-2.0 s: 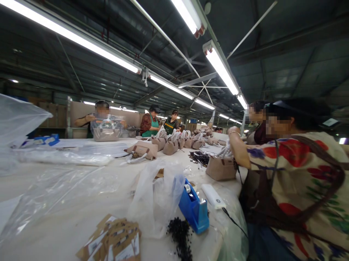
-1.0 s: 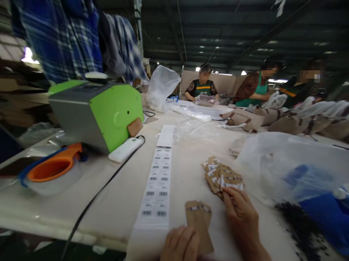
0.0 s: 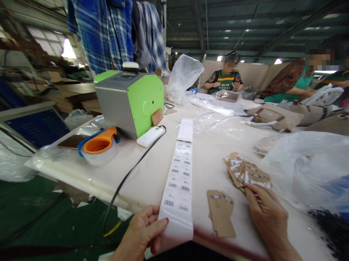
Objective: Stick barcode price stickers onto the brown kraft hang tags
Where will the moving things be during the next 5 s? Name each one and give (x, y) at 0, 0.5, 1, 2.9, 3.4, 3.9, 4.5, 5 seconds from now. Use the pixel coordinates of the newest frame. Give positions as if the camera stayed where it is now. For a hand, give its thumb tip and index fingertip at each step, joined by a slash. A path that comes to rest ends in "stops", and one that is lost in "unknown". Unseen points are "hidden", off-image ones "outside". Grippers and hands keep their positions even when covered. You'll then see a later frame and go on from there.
white barcode price sticker: (170, 199) (170, 199) (173, 212) hidden (233, 213) (227, 212) (222, 213) (221, 213)
left hand: (172, 215)/(170, 216) (172, 232)/(179, 224) (171, 231)/(179, 237) unknown
right hand: (247, 188)/(245, 184) (201, 222)/(194, 206) (180, 222)/(172, 210) unknown

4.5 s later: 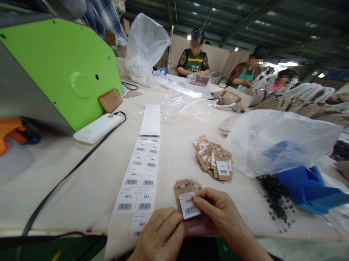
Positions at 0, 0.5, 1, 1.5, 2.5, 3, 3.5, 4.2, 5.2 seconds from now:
left hand: (182, 230)/(185, 228) (181, 228)/(184, 227) (181, 228)/(184, 228) (182, 228)/(185, 227) (177, 227)/(187, 216) (178, 233)/(187, 218) (179, 232)/(189, 217) (179, 231)/(187, 219) (177, 233)/(186, 220)
right hand: (192, 197)/(192, 206) (191, 198)/(193, 207) (189, 198)/(193, 206) (190, 197)/(193, 207) (191, 198)/(189, 207) (192, 199)/(195, 201) (196, 213)/(179, 199) (206, 233)/(190, 214) (197, 210)/(197, 223)

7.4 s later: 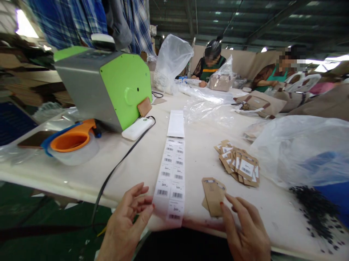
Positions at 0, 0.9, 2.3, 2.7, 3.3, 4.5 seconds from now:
white barcode sticker backing strip: (173, 167) (178, 176) hidden (175, 169) stops
white barcode price sticker: (175, 212) hidden (194, 236) (196, 240) (209, 239) (224, 200)
left hand: (147, 202)/(143, 185) outside/(189, 251) unknown
right hand: (223, 208)/(225, 194) (186, 243)/(179, 224) (200, 244)/(198, 252) unknown

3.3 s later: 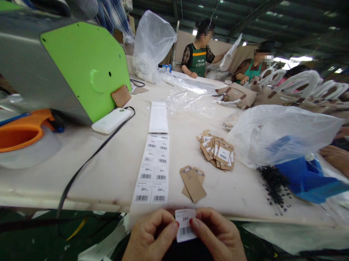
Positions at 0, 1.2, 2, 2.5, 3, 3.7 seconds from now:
white barcode price sticker: (186, 225) (202, 186) (196, 186) stops
left hand: (178, 222)/(174, 237) (192, 207)/(199, 201) (188, 209)/(194, 205) (188, 209)/(194, 205) (189, 208)/(194, 205) (189, 206)/(195, 202)
right hand: (192, 220)/(190, 223) (205, 182)/(205, 189) (198, 180)/(198, 187) stops

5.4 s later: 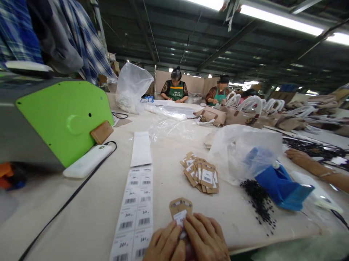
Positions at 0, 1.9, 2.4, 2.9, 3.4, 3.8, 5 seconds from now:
brown kraft hang tag: (181, 216) (202, 174) stops
white barcode price sticker: (181, 220) (202, 176) (204, 175) stops
white barcode price sticker: (122, 249) (122, 249) (122, 249) (122, 249) outside (115, 260) hidden
right hand: (190, 235)/(182, 222) (204, 172)/(202, 164) (180, 240)/(169, 228) outside/(125, 249) outside outside outside

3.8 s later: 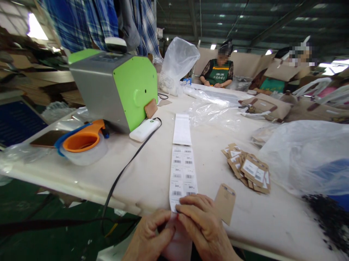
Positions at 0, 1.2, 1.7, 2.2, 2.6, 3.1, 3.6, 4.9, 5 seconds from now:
brown kraft hang tag: (224, 204) (224, 204) (224, 204) (225, 205) (226, 206) (231, 209) stops
white barcode price sticker: (175, 208) hidden hidden (260, 245) (260, 225) (263, 222) (248, 212) (236, 208) (236, 209)
right hand: (183, 213)/(177, 212) (215, 253)/(211, 241) unknown

